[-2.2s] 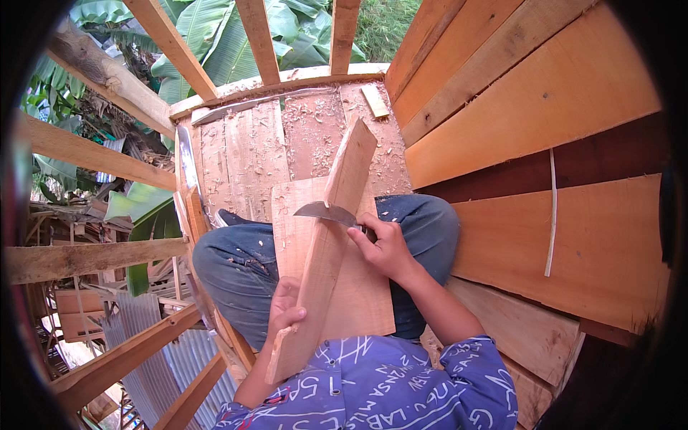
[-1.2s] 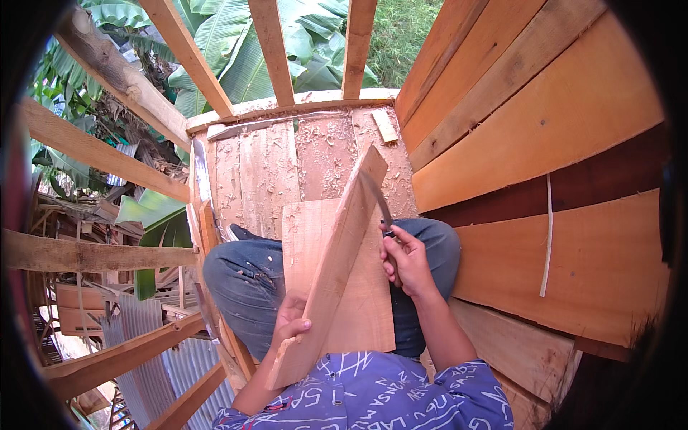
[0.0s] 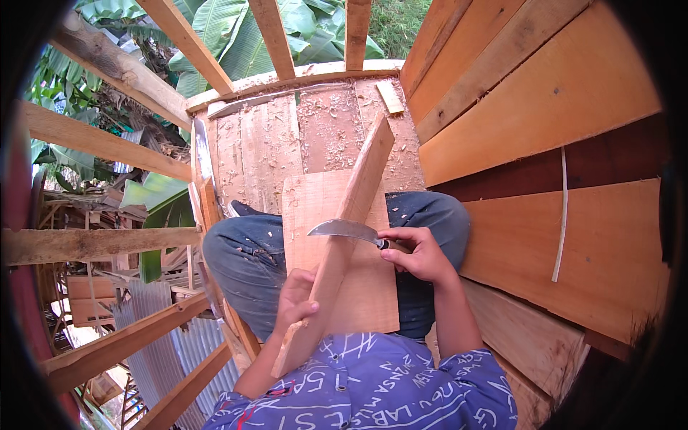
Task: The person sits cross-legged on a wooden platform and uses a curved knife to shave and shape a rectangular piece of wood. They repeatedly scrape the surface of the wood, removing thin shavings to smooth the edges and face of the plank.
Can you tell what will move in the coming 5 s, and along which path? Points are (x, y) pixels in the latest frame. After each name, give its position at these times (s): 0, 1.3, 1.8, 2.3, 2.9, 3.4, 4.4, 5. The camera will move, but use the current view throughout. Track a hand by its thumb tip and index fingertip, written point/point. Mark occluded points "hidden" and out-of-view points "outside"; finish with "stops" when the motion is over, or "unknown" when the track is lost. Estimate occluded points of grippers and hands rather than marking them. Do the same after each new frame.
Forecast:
curved knife: (356, 231) (341, 235) (336, 237) (333, 237) (337, 240) (341, 228) (348, 224) (334, 243)
narrow wooden plank: (339, 248) (332, 232) (329, 230) (332, 227) (329, 241) stops
right hand: (381, 256)/(376, 239) (359, 264)/(357, 248) (353, 263)/(352, 248) (349, 255)/(353, 243) (344, 248)/(369, 251) (344, 245)/(365, 249) (350, 244)/(366, 243) (346, 242)/(364, 240)

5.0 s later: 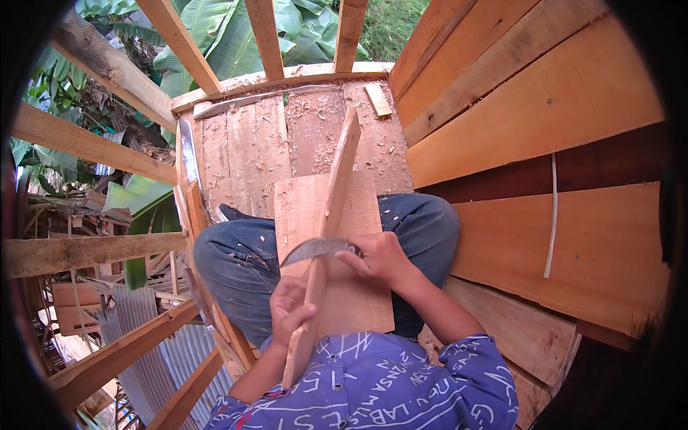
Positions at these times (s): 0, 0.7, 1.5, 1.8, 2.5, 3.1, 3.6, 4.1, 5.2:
curved knife: (327, 247) (329, 259) (345, 215) (349, 209) (337, 211) (337, 223) (360, 196) (356, 220) (349, 213)
narrow wooden plank: (323, 249) (325, 249) (334, 238) (336, 241) (329, 244) (332, 246) (340, 237) (335, 242) (333, 242)
left hand: (315, 307)/(303, 284) (316, 308)/(306, 287) (323, 299)/(312, 275) (333, 300)/(324, 246) (335, 292)/(323, 231) (335, 298)/(324, 239) (338, 300)/(330, 244) (330, 300)/(330, 249) (329, 299)/(331, 246)
right hand: (340, 245)/(357, 243) (345, 244)/(363, 243) (349, 229)/(359, 231) (353, 221)/(362, 227) (347, 223)/(352, 223) (353, 227)/(360, 230) (365, 218)/(374, 232) (353, 236)/(371, 241) (350, 232)/(368, 230)

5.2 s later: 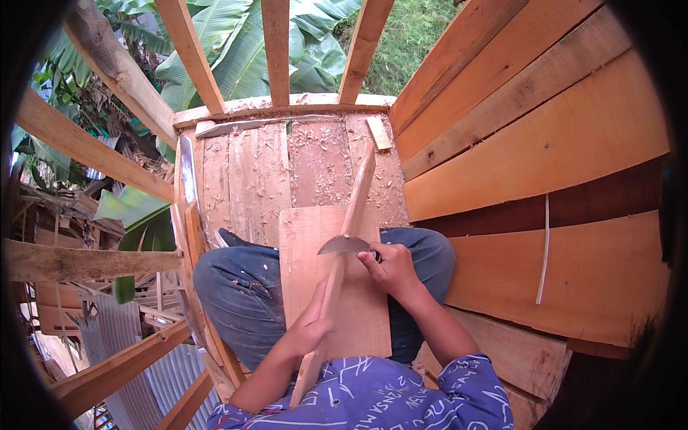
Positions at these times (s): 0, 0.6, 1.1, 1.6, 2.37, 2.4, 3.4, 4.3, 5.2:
curved knife: (353, 245) (340, 248) (346, 244) (371, 212) (390, 208) (402, 204) (370, 252) (371, 245) (348, 254)
narrow wooden plank: (337, 273) (335, 274) (335, 281) (344, 276) (349, 284) (352, 284) (346, 287) (347, 282) (339, 278)
left hand: (333, 328)/(334, 276) (325, 333)/(327, 282) (332, 331)/(328, 279) (337, 329)/(334, 279) (344, 328)/(345, 277) (347, 329)/(348, 278) (343, 335)/(344, 281) (342, 335)/(340, 279) (332, 332)/(330, 280)
right hand: (354, 264)/(369, 262) (346, 268)/(354, 267) (347, 269)/(359, 266) (366, 236)/(376, 249) (381, 247)/(391, 254) (388, 240)/(397, 251) (372, 268)/(391, 270) (366, 269)/(381, 268) (360, 252)/(371, 254)

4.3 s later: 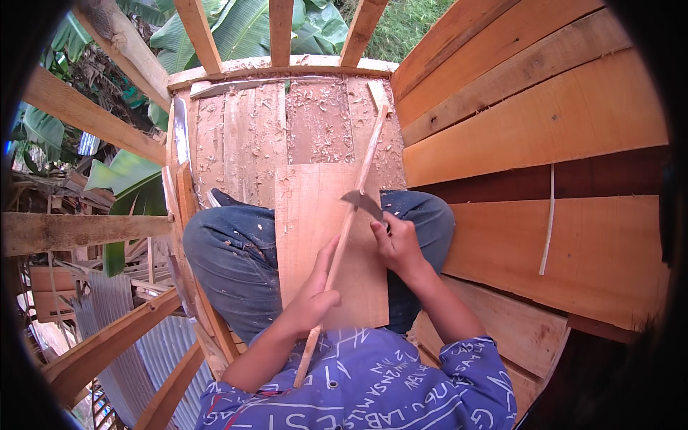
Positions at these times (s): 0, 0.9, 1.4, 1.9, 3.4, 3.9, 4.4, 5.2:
curved knife: (369, 206) (345, 214) (356, 197) (349, 220) (362, 164) (378, 144) (346, 221) (341, 214)
narrow wooden plank: (343, 243) (335, 239) (336, 241) (335, 244) (330, 235) (333, 237) (322, 238) (330, 240)
left hand: (337, 300)/(336, 240) (327, 297)/(325, 242) (325, 297)/(320, 239) (327, 300)/(323, 241) (308, 298)/(309, 252) (316, 301)/(314, 251) (319, 299)/(314, 236) (330, 300)/(328, 234)
right hand: (363, 230)/(378, 231) (358, 212)/(368, 216) (363, 211)/(363, 214) (354, 232)/(356, 231) (365, 178)/(376, 197) (377, 162)/(381, 186) (354, 229)/(371, 237) (356, 220)/(368, 223)

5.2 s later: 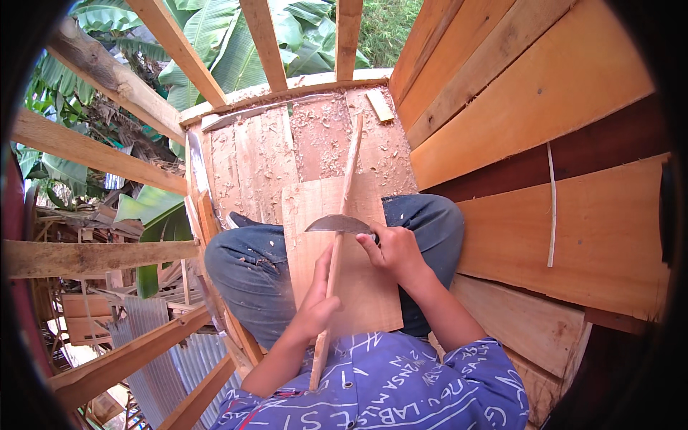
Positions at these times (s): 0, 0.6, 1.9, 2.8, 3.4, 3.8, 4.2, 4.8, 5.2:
curved knife: (346, 225) (359, 201) (380, 204) (378, 203) (376, 187) (371, 191) (375, 198) (373, 205) (365, 213)
narrow wooden plank: (337, 250) (337, 244) (339, 256) (350, 263) (349, 254) stops
left hand: (338, 307)/(335, 245) (334, 299)/(332, 245) (335, 308)/(331, 253) (348, 311)/(348, 255) (348, 300)/(345, 245) stops
right hand: (359, 230)/(376, 231) (361, 219)/(371, 224) (378, 235)/(380, 228) (393, 228)/(385, 243) (384, 221)/(388, 241) (384, 221)/(391, 240) (386, 227)/(390, 243) (386, 229)/(387, 231) (382, 227)/(399, 229)

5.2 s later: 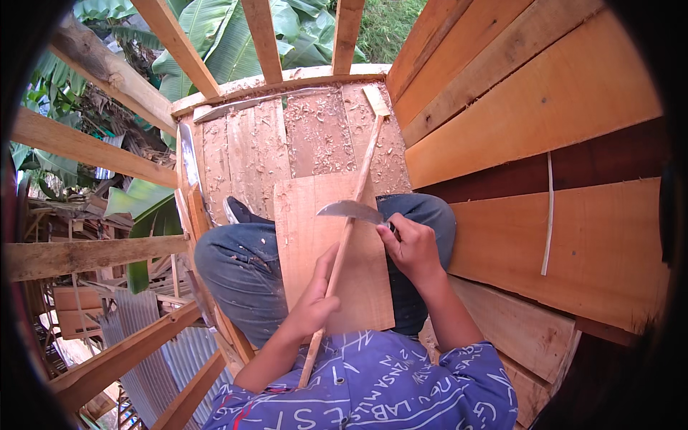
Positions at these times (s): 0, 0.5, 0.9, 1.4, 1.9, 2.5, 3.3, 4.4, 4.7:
curved knife: (359, 212) (393, 162) (363, 187) (347, 210) (333, 210) (337, 219) (337, 224) (347, 217) (355, 200)
narrow wooden plank: (343, 248) (338, 248) (338, 246) (331, 246) (328, 242) (328, 244) (329, 246) (335, 248) (336, 247)
left hand: (336, 305)/(337, 243) (331, 306)/(333, 247) (327, 304)/(328, 244) (319, 304)/(316, 248) (313, 301)/(309, 251) (315, 301)/(310, 250) (315, 300)/(308, 251) (329, 304)/(326, 250) (329, 305)/(325, 251)
right hand: (376, 228)/(393, 229) (395, 188)/(410, 206) (374, 194)/(393, 209) (350, 218)/(380, 224) (340, 222)/(369, 226) (345, 222)/(372, 224) (348, 219)/(373, 220) (352, 222)/(375, 223) (354, 215)/(377, 221)

